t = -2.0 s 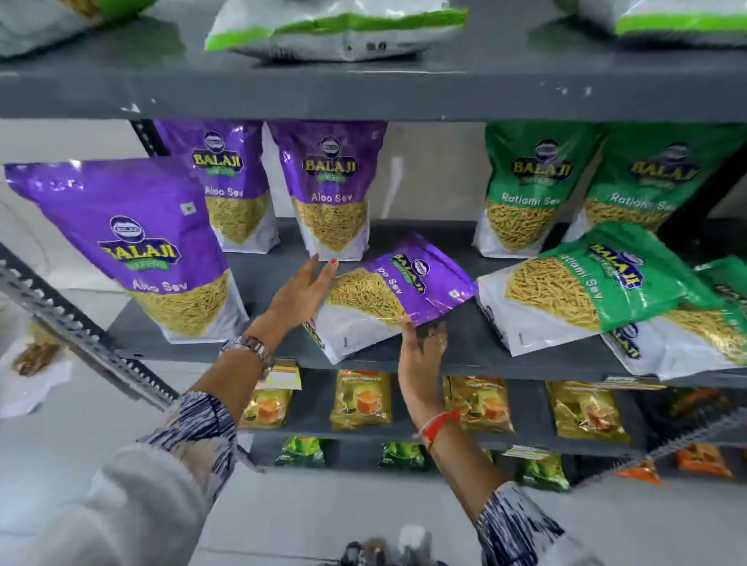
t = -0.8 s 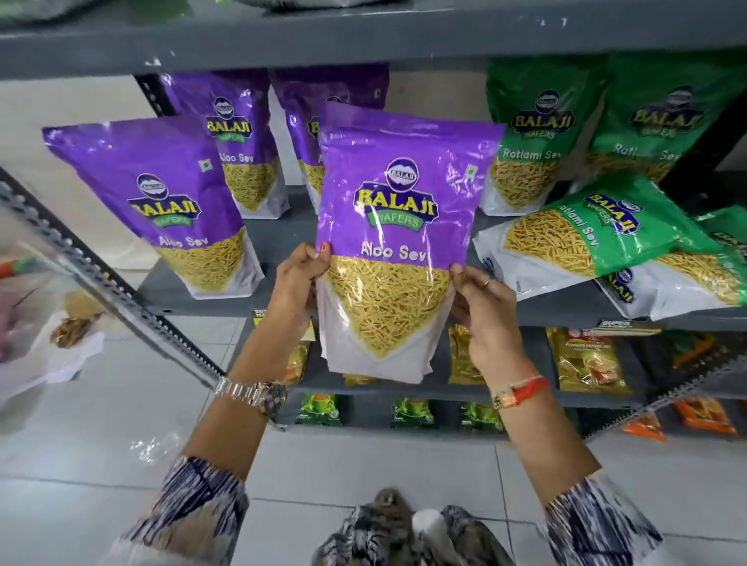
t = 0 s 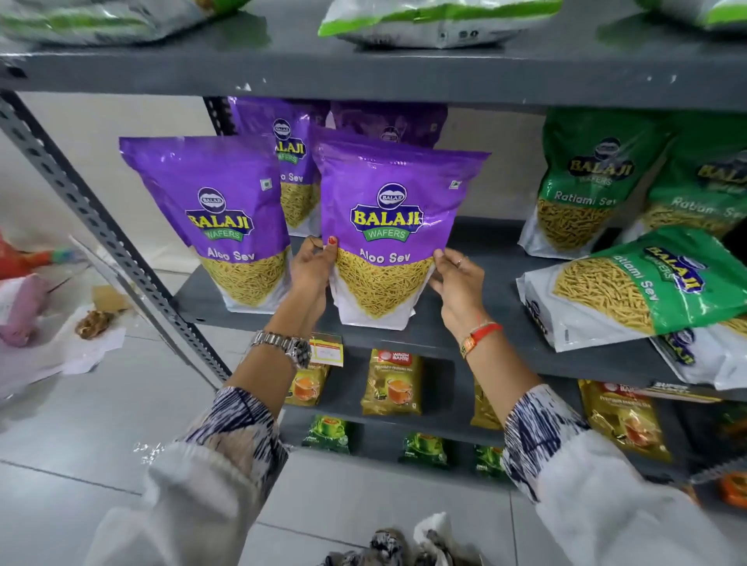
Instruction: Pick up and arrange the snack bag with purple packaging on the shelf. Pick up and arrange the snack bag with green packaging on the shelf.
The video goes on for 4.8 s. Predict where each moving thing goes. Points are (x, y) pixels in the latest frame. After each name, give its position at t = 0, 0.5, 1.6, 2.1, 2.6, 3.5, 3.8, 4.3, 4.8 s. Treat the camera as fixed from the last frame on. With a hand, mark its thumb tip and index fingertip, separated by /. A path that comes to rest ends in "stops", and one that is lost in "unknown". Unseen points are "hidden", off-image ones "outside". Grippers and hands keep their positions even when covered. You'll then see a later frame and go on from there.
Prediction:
purple Aloo Sev snack bag: (388, 231) (365, 229) (382, 231) stops
green Ratlami Sev snack bag: (636, 288) (636, 288) (634, 291) (655, 299) (680, 267) (577, 242) (589, 240) stops
left hand: (336, 242)/(334, 248) (321, 240)/(323, 238) (587, 252)/(575, 266) (575, 288)/(579, 291) (567, 284)/(583, 297) (499, 268)/(497, 255) (551, 303)/(541, 296) (716, 284)/(698, 289) (723, 306)/(716, 311)
right hand: (434, 255)/(427, 253) (414, 247)/(409, 244) (638, 327)/(644, 331) (688, 345)/(698, 347) (732, 314)/(741, 315) (625, 276)/(616, 269) (715, 333)/(737, 320) outside outside

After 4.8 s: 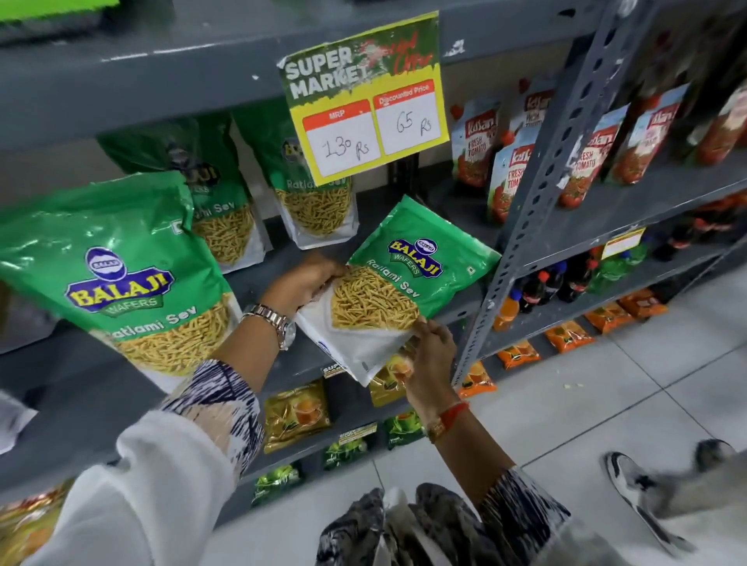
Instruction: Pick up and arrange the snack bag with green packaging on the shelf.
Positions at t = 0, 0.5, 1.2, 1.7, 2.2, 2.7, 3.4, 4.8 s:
green Ratlami Sev snack bag: (128, 286) (128, 286) (128, 286) (128, 286) (128, 286) (128, 286) (128, 286) (161, 284)
green Ratlami Sev snack bag: (394, 286) (364, 286) (331, 249) (323, 232) (320, 234) (311, 251) stops
left hand: (349, 274)/(351, 278) (298, 321)/(295, 324) (271, 295)/(272, 291) (277, 272)/(273, 252) (274, 255)/(292, 248) (260, 275)/(278, 265) (163, 405)/(172, 397) (116, 351)/(121, 335)
right hand: (418, 321)/(416, 328) (428, 308)/(428, 317) (396, 265)/(388, 264) (381, 239)/(370, 236) (371, 236)/(349, 236) (362, 254)/(341, 253) (327, 348)/(325, 351) (201, 352)/(237, 328)

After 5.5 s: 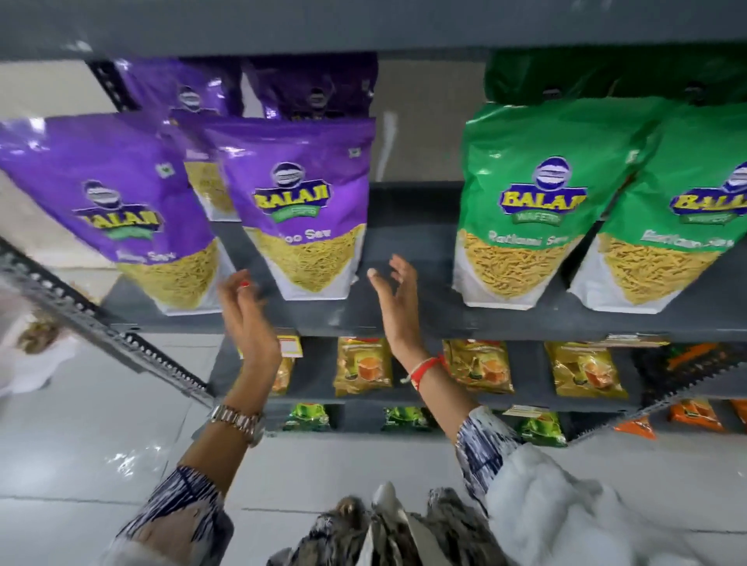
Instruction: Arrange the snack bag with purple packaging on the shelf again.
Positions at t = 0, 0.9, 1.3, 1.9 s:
left hand: (248, 287)/(251, 276) (253, 251)/(252, 239) (211, 289)/(225, 279) (119, 266)/(116, 252)
right hand: (371, 274)/(388, 258) (317, 252)/(339, 238) (326, 268)/(355, 258) (169, 285)/(221, 255)

